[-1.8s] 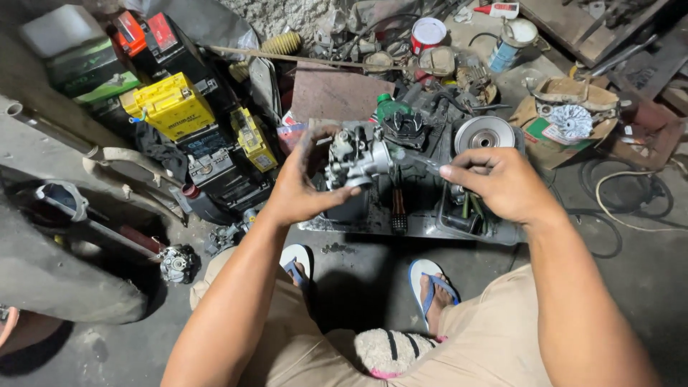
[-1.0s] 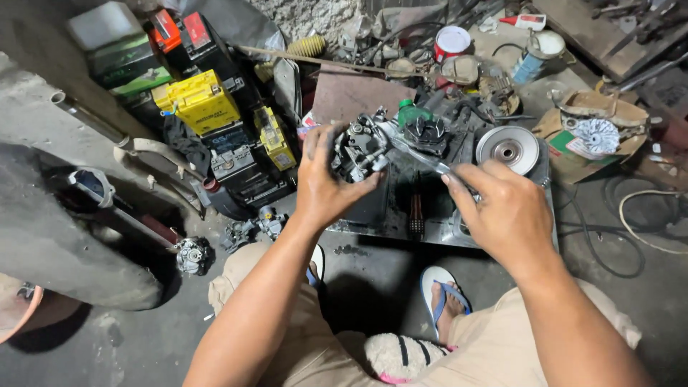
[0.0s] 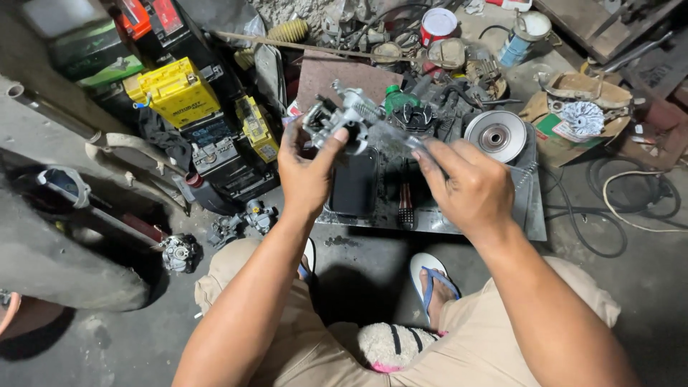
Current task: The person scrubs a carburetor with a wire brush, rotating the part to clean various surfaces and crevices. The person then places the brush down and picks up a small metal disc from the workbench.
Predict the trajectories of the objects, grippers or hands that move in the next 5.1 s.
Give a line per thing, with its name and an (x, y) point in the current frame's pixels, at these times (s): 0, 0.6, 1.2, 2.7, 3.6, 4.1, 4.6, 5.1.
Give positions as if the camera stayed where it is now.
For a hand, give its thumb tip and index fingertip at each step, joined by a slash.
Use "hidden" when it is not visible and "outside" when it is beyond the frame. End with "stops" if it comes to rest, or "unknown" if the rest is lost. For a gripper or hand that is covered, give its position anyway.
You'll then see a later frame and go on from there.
metal carburetor: (343, 121) (326, 120) (334, 129) (335, 121) (342, 119) (352, 129) (351, 124) (363, 130)
small wire brush: (406, 141) (396, 135) (391, 136) (389, 142) (398, 141) (413, 137) (396, 149) (439, 123)
left hand: (340, 132)/(313, 119) (306, 112)/(317, 116) (312, 118)/(331, 126) (320, 123)/(314, 114) (359, 139)/(304, 101) (379, 156)/(299, 96) (381, 153)/(317, 96) (377, 168)/(332, 103)
right hand: (419, 154)/(423, 150) (412, 152)/(413, 147) (406, 152)/(404, 146) (403, 156)/(408, 154) (414, 154)/(417, 154) (429, 151)/(438, 154) (402, 166)/(410, 162) (459, 143)/(465, 149)

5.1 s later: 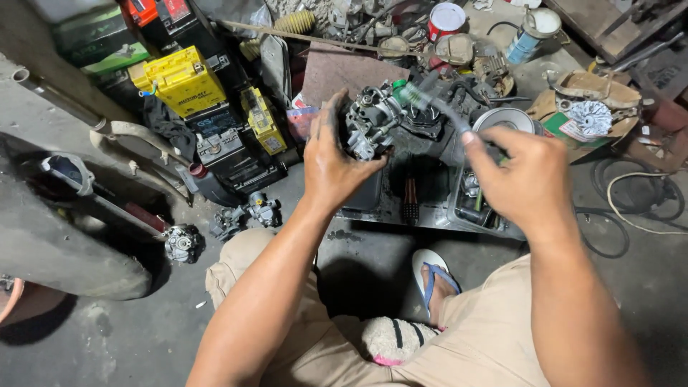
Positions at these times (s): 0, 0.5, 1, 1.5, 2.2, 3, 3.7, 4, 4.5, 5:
metal carburetor: (371, 121) (362, 112) (378, 122) (364, 115) (357, 118) (355, 118) (374, 126) stops
small wire brush: (449, 116) (398, 151) (413, 148) (406, 149) (395, 146) (410, 131) (409, 142) stops
left hand: (384, 161)/(341, 93) (377, 150)/(318, 82) (397, 163)/(351, 88) (380, 155)/(334, 79) (381, 150)/(311, 71) (387, 141)/(314, 74) (383, 153)/(328, 84) (383, 156)/(333, 85) (379, 151)/(333, 88) (377, 150)/(332, 88)
right hand: (469, 137)/(475, 143) (415, 176)/(420, 167) (424, 167)/(431, 162) (421, 172)/(427, 163) (411, 166)/(415, 160) (423, 159)/(429, 151) (433, 151)/(432, 144) (429, 154)/(425, 148) stops

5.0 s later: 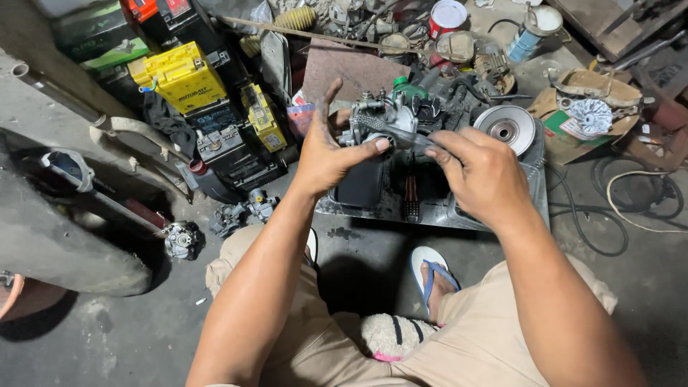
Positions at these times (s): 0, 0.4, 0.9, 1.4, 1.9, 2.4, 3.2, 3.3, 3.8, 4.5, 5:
metal carburetor: (380, 123) (379, 120) (371, 117) (380, 117) (370, 110) (378, 117) (378, 115) (393, 121) (391, 119) (395, 124) (392, 118)
small wire brush: (411, 137) (412, 132) (412, 136) (423, 129) (422, 122) (426, 120) (433, 122) (430, 120) (445, 109) (431, 118) (443, 116)
left hand: (381, 148)/(337, 85) (384, 143)/(351, 93) (390, 143)/(350, 95) (404, 148)/(350, 93) (390, 140)/(342, 79) (386, 153)/(353, 80) (365, 135)/(367, 92) (376, 139)/(388, 102) (377, 137)/(385, 98) (379, 146)/(405, 118) (377, 142)/(397, 110)
right hand: (433, 150)/(430, 142) (433, 149)/(434, 139) (418, 154)/(422, 145) (431, 150)/(432, 151) (437, 147)/(441, 136) (441, 139)/(440, 129) (454, 136)/(453, 135) (447, 139)/(447, 131) (462, 135)/(465, 130) (445, 129)/(453, 129) (455, 130)/(462, 130)

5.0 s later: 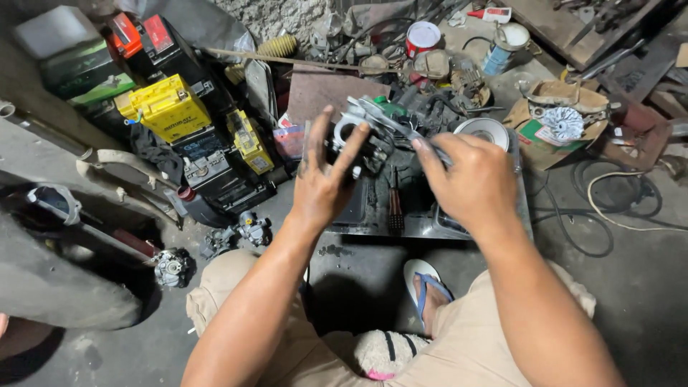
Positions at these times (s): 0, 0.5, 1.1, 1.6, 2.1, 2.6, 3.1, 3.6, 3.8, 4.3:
metal carburetor: (362, 137) (343, 131) (329, 131) (303, 121) (303, 121) (310, 123) (327, 126) (321, 125) (303, 122) (315, 120)
small wire brush: (409, 132) (434, 128) (406, 140) (400, 134) (393, 136) (365, 139) (383, 126) (385, 132) (404, 120) (358, 156)
left hand: (351, 160)/(365, 129) (337, 156)/(336, 113) (353, 150)/(314, 124) (296, 119)/(312, 129) (270, 117)/(307, 118) (277, 115)/(314, 117) (294, 116)/(328, 120) (276, 122)/(340, 133) (257, 123)/(328, 130) (274, 122)/(322, 121)
right hand: (421, 145)/(428, 145) (452, 146)/(457, 154) (421, 147)/(427, 159) (413, 144)/(419, 154) (404, 145)/(410, 149) (382, 153)/(383, 158) (399, 139)/(400, 138) (396, 137)/(398, 143) (421, 134)/(426, 142) (377, 169)/(388, 182)

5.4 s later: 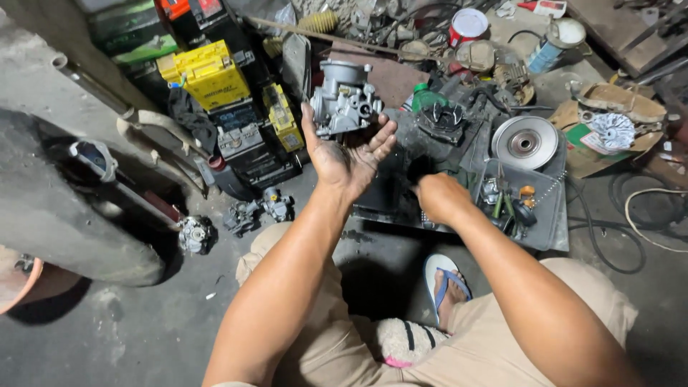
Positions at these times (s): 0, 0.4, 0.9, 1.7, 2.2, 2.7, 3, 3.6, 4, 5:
metal carburetor: (345, 100) (344, 100) (348, 96) (374, 99) (406, 127) (408, 132) (410, 134) (408, 132) stops
small wire brush: (415, 185) (428, 159) (408, 141) (425, 148) (431, 149) (440, 147) (436, 151) (441, 150) (449, 147) (450, 147)
left hand: (299, 104)/(370, 114) (298, 101)/(371, 110) (310, 96)/(371, 97) (336, 92)/(377, 106) (358, 100)/(418, 145) (363, 103)/(420, 153) (367, 105)/(419, 156) (365, 104)/(416, 156) (365, 99)/(417, 151) (366, 103)/(414, 151)
right hand: (418, 190)/(426, 196) (440, 171)/(442, 163) (421, 162)/(425, 157) (435, 164)/(437, 162) (451, 163)/(457, 158) (460, 162)/(470, 153) (449, 166)/(459, 159) (456, 164)/(467, 156) (463, 159)/(471, 154) (461, 156)/(469, 152)

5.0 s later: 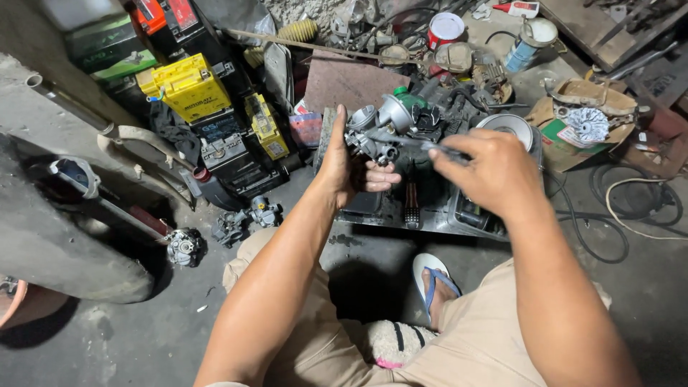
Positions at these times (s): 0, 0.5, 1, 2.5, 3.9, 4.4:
metal carburetor: (377, 131) (375, 127) (355, 112) (342, 102) (368, 113) (373, 122)
small wire brush: (423, 145) (430, 139) (403, 142) (392, 144) (450, 117) (437, 128)
left hand: (337, 107)/(390, 151) (333, 103)/(388, 146) (317, 103)/(370, 129) (339, 105)/(362, 119) (333, 114)/(394, 129) (345, 112)/(390, 146)
right hand: (432, 153)/(441, 149) (441, 152)/(453, 146) (413, 155)/(425, 154) (394, 171)/(405, 166) (472, 138)/(473, 133) (457, 143)/(460, 141)

